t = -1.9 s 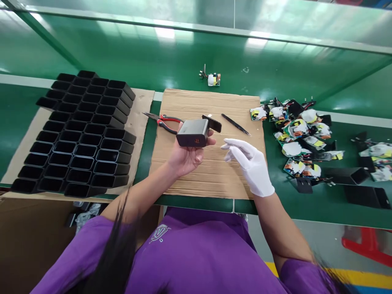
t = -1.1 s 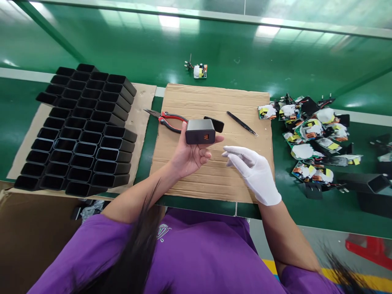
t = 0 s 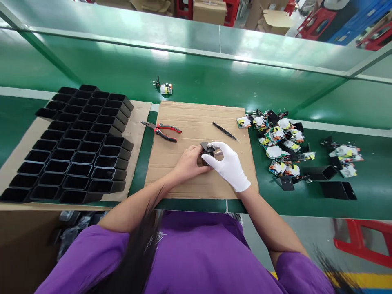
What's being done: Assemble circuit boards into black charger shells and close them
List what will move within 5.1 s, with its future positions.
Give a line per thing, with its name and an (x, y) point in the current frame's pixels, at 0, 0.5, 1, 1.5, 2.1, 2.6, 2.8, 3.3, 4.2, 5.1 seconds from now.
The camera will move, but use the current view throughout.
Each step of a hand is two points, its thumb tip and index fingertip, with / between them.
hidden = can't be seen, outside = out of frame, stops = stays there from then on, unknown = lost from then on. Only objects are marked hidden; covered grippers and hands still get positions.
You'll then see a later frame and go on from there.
black charger with plug cap: (207, 153) (206, 155) (207, 155) (205, 155) (225, 171) (297, 192) (284, 195) (287, 178) (218, 171) (160, 138)
left hand: (211, 166)/(208, 154) (212, 164)/(211, 140) (213, 165)/(207, 144) (212, 165)/(208, 143) (218, 177)/(221, 161) (216, 170)/(217, 160) (215, 170)/(217, 162) (217, 173)/(221, 163) (223, 186)/(222, 160) (203, 151)/(194, 134)
right hand: (203, 153)/(206, 145) (214, 151)/(209, 145) (212, 151)/(203, 149) (211, 148)/(208, 144) (220, 172)/(217, 164) (282, 192)/(286, 186) (282, 195)/(283, 188) (289, 178)/(294, 172) (223, 160)/(214, 156) (193, 138)/(194, 130)

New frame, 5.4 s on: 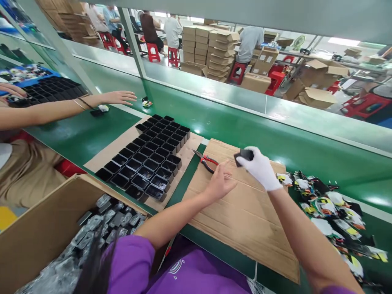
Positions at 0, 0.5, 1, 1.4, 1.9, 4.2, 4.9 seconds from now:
black charger with plug cap: (244, 157) (251, 136) (173, 110) stops
circuit board with black plug cap: (284, 179) (285, 179) (286, 179) (292, 172) (250, 203) (253, 191) (257, 195)
left hand: (237, 182)/(229, 162) (233, 183)/(234, 167) (236, 186)/(240, 175) (234, 187)/(241, 177) (225, 178)/(226, 170) unknown
right hand: (238, 156)/(242, 149) (242, 142)/(251, 132) (290, 185)/(282, 169) (285, 177)/(284, 167) (248, 206)/(246, 191) (273, 199)/(266, 188) (269, 213)/(253, 188)

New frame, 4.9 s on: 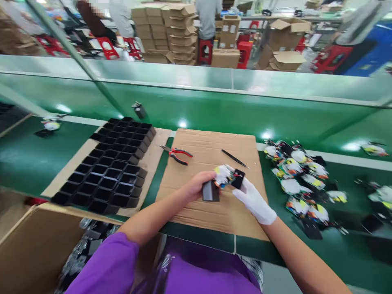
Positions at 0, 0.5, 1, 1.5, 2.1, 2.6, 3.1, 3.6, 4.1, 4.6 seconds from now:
circuit board with black plug cap: (224, 176) (233, 173) (241, 171) (241, 168) (240, 171) (239, 172) (236, 173) (234, 174) (229, 178) (228, 181)
black charger shell: (210, 191) (219, 198) (214, 179) (211, 175) (215, 177) (216, 178) (216, 179) stops
left hand: (220, 174)/(219, 182) (229, 181)/(233, 191) (223, 187)/(222, 168) (218, 185)/(214, 168) (224, 189)/(217, 168) (225, 190)/(218, 169) (226, 191)/(219, 169) (226, 191)/(219, 168) (227, 191)/(222, 168) (227, 191)/(224, 169)

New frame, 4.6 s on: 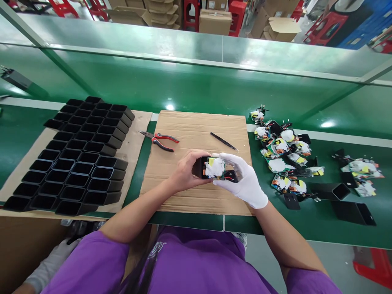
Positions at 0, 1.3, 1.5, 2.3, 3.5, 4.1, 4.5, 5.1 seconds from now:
circuit board with black plug cap: (215, 167) (213, 178) (215, 181) (223, 169) (218, 171) (218, 171) (218, 174) (219, 181)
black charger shell: (200, 167) (200, 187) (202, 191) (210, 173) (207, 172) (207, 173) (207, 174) (208, 178)
left hand: (214, 177)/(210, 155) (210, 170)/(219, 189) (213, 170)/(223, 189) (217, 187)/(217, 162) (216, 184)/(214, 162) (217, 185)/(213, 162) (215, 185)/(213, 163) (214, 184)/(219, 163)
right hand: (212, 180)/(217, 155) (214, 196)/(202, 167) (215, 197)/(202, 169) (219, 182)/(224, 153) (212, 180)/(217, 154) (212, 179)/(217, 155) (211, 184)/(217, 160) (213, 190)/(214, 163)

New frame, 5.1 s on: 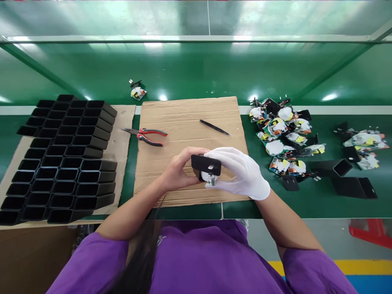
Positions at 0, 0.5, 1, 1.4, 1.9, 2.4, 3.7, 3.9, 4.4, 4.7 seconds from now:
circuit board with black plug cap: (209, 174) (210, 175) (210, 174) (208, 173) (209, 173) (211, 166) (217, 161) (215, 164) stops
right hand: (204, 184)/(202, 156) (206, 182)/(202, 155) (207, 181)/(201, 154) (205, 182)/(201, 156) (206, 181)/(203, 155) (205, 177)/(206, 148) (214, 175)/(218, 142) (211, 178)/(214, 144) (206, 179)/(209, 149) (208, 175)/(212, 136)

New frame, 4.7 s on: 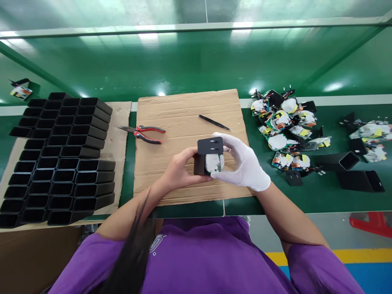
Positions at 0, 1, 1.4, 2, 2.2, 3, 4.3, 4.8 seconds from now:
circuit board with black plug cap: (213, 162) (208, 152) (210, 158) (216, 156) (216, 159) (210, 163) (209, 165) (208, 159)
black charger shell: (200, 165) (193, 164) (194, 162) (196, 157) (197, 160) stops
left hand: (211, 179)/(205, 153) (200, 172)/(204, 144) (208, 174)/(207, 147) (209, 170)/(202, 138) (209, 175)/(206, 144) (210, 175)/(208, 148) (207, 173)/(207, 148) (205, 169)/(205, 146)
right hand: (208, 174)/(212, 132) (227, 143)/(229, 122) (206, 171)/(199, 136) (218, 175)/(218, 138) (216, 180)/(216, 142) (203, 183)/(207, 156) (202, 182)/(204, 153) (200, 178)/(203, 140)

